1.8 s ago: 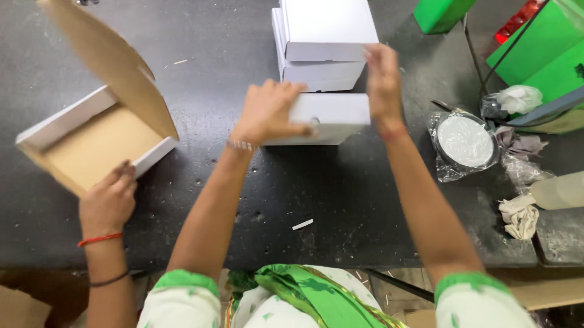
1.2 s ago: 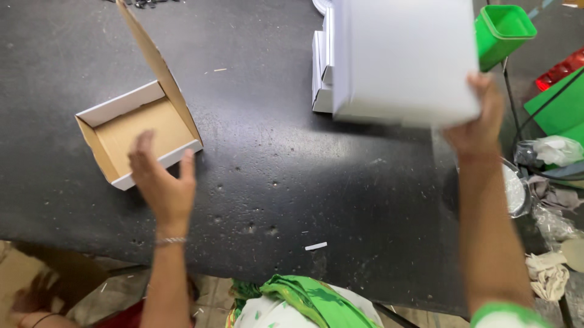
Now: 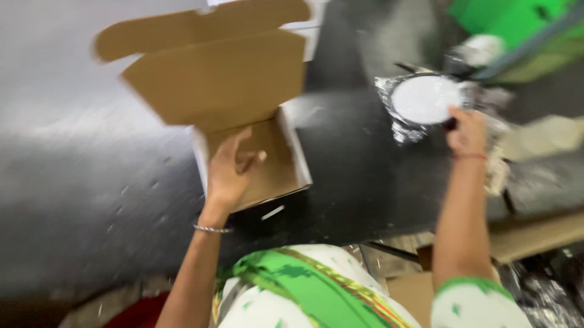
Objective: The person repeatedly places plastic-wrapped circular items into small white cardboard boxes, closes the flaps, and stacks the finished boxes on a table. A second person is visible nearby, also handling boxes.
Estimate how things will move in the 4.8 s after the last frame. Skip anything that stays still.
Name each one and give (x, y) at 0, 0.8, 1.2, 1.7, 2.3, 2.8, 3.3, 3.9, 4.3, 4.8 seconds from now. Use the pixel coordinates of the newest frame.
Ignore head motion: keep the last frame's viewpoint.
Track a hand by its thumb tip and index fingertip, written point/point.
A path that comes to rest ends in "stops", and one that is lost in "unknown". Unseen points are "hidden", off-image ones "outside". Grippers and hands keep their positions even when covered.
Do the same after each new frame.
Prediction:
white cardboard box: (245, 146) (256, 134) (258, 137) (269, 163) (262, 152) (265, 144) (256, 117) (256, 116) (258, 111) (255, 119)
plastic-wrapped round item: (425, 99) (261, 161) (261, 161) hidden hidden hidden hidden hidden hidden hidden
left hand: (261, 156)/(246, 132) (171, 117)/(126, 91) (202, 110)/(184, 87) (245, 214)/(228, 189) (242, 214)/(230, 188) (226, 184)/(210, 156) (206, 107)/(191, 96) (186, 79)/(190, 88) (188, 73)/(189, 84) (187, 94)/(183, 86)
right hand: (443, 113)/(448, 109) (313, 98)/(322, 80) (302, 88)/(303, 66) (320, 196)/(307, 158) (318, 191)/(306, 157) (321, 151)/(313, 131) (325, 92)/(321, 74) (318, 77)/(314, 69) (318, 75)/(316, 65) (321, 93)/(310, 72)

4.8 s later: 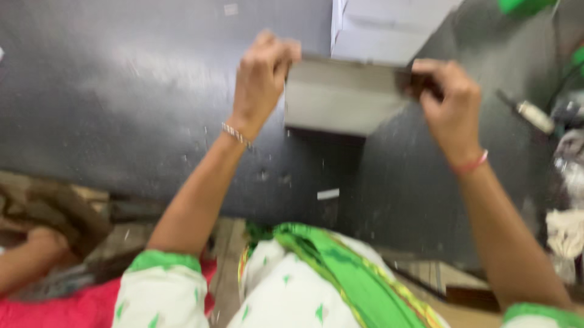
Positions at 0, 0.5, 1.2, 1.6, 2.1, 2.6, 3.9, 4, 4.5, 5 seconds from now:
white cardboard box: (345, 96) (343, 102) (346, 100) (346, 141) outside outside stops
white cardboard box: hidden hidden hidden (143, 94) (143, 94) (167, 34) (390, 159) (407, 170) stops
plastic-wrapped round item: hidden hidden hidden hidden hidden hidden outside outside outside (507, 241)
right hand: (418, 88)/(416, 65) (418, 96)/(426, 81) (446, 96)/(424, 98) (408, 161)/(394, 147) outside outside outside outside outside (544, 272)/(566, 282)

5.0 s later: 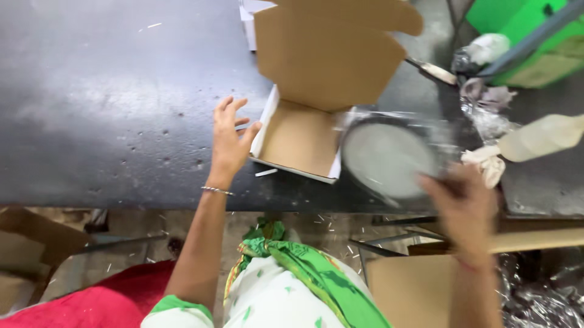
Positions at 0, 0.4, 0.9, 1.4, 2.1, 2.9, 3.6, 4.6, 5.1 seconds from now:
white cardboard box: (303, 123) (303, 123) (299, 112) (296, 137) (308, 113) (302, 79) (305, 80) (306, 74) (311, 80)
plastic-wrapped round item: (391, 159) (295, 128) (293, 130) hidden hidden hidden hidden hidden hidden
left hand: (257, 124)/(243, 100) (223, 110)/(213, 91) (272, 49)/(268, 31) (251, 139)/(256, 130) (261, 119)/(250, 82) (257, 31)/(255, 43) (262, 37)/(259, 42) (254, 67)/(259, 60) (248, 1)/outside
right hand: (426, 180)/(443, 183) (307, 150)/(311, 145) (370, 69)/(385, 54) (341, 165)/(337, 147) (361, 123)/(362, 104) (366, 47)/(365, 49) (364, 58)/(365, 51) (361, 76)/(356, 65) (390, 6)/(378, 11)

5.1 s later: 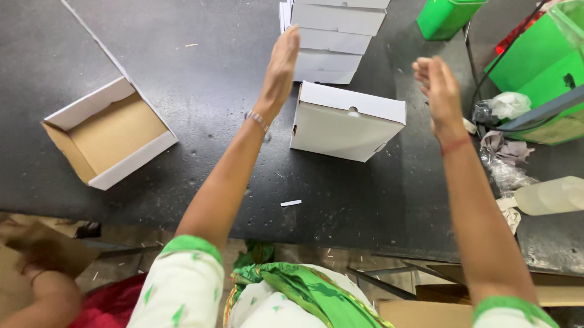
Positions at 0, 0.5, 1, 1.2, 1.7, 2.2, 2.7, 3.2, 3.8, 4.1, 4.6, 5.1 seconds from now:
white cardboard box: (345, 121) (349, 122) (351, 165) (335, 177) (344, 133) outside outside hidden hidden hidden hidden hidden
white cardboard box: (109, 130) (109, 130) (109, 130) (109, 130) (109, 130) (109, 130) (143, 123) (281, 138) (330, 164) stops
plastic-wrapped round item: hidden hidden hidden hidden hidden hidden hidden hidden (466, 327) (466, 327) (483, 297) (515, 239)
left hand: (297, 42)/(298, 29) (337, 63)/(321, 56) (325, 130)/(317, 114) (296, 164)/(287, 142) (279, 136)/(285, 141) (218, 153)/(210, 138) (178, 170)/(180, 156) (317, 178)/(314, 162) (312, 181)/(307, 150) (282, 180)/(274, 157) (309, 187)/(311, 166) (285, 171)/(281, 153)
right hand: (431, 62)/(416, 63) (393, 69)/(392, 69) (411, 141)/(382, 150) (377, 173)/(365, 171) (393, 119)/(384, 103) outside outside (548, 292)/(538, 274) outside outside (504, 325)/outside (513, 221)/(532, 210)

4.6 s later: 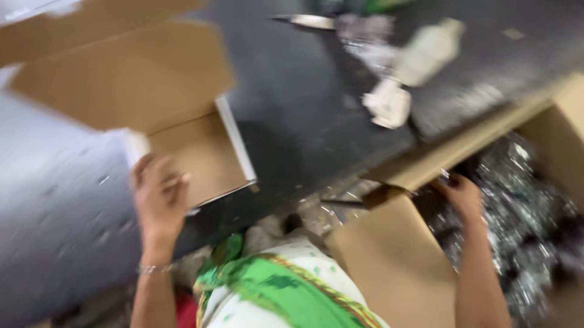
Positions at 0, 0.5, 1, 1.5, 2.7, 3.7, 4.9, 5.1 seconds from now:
white cardboard box: (182, 146) (182, 146) (182, 146) (177, 141) (166, 93) (149, 68) (153, 64) (153, 70)
plastic-wrapped round item: (396, 177) (363, 127) (184, 165) (184, 165) hidden hidden hidden hidden
left hand: (183, 178)/(167, 158) (136, 181)/(115, 167) (92, 178)/(36, 167) (112, 123)/(74, 88) (100, 111)/(50, 81) (51, 36)/(54, 41) (62, 41)/(57, 40) (63, 53)/(45, 41)
right hand: (434, 182)/(449, 177) (365, 106)/(380, 83) (236, 63)/(249, 44) (218, 77)/(214, 53) (220, 72)/(220, 55) (193, 10)/outside (196, 19)/outside (197, 35)/outside

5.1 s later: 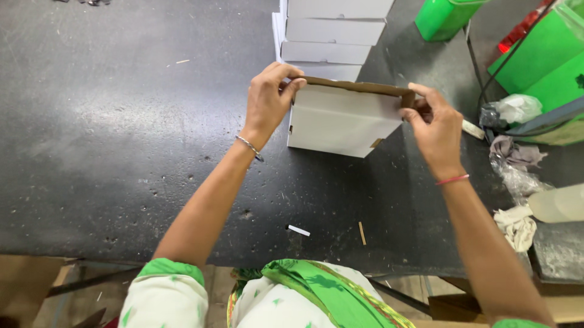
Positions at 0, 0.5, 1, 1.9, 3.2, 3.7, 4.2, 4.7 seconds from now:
white cardboard box: (338, 8) (338, 8) (338, 8) (338, 8) (338, 8) (338, 8) (338, 8) outside
white cardboard box: (345, 117) (339, 116) (342, 114) (354, 152) outside outside stops
left hand: (305, 83)/(300, 71) (295, 102)/(297, 83) (298, 103)/(292, 92) (313, 169)/(310, 130) outside (282, 12)/(285, 12) (282, 22)/(282, 19) outside
right hand: (401, 111)/(411, 84) (397, 123)/(407, 95) (397, 117)/(400, 112) (429, 146)/(401, 150) outside (383, 5)/(365, 7) (390, 10)/(372, 8) outside

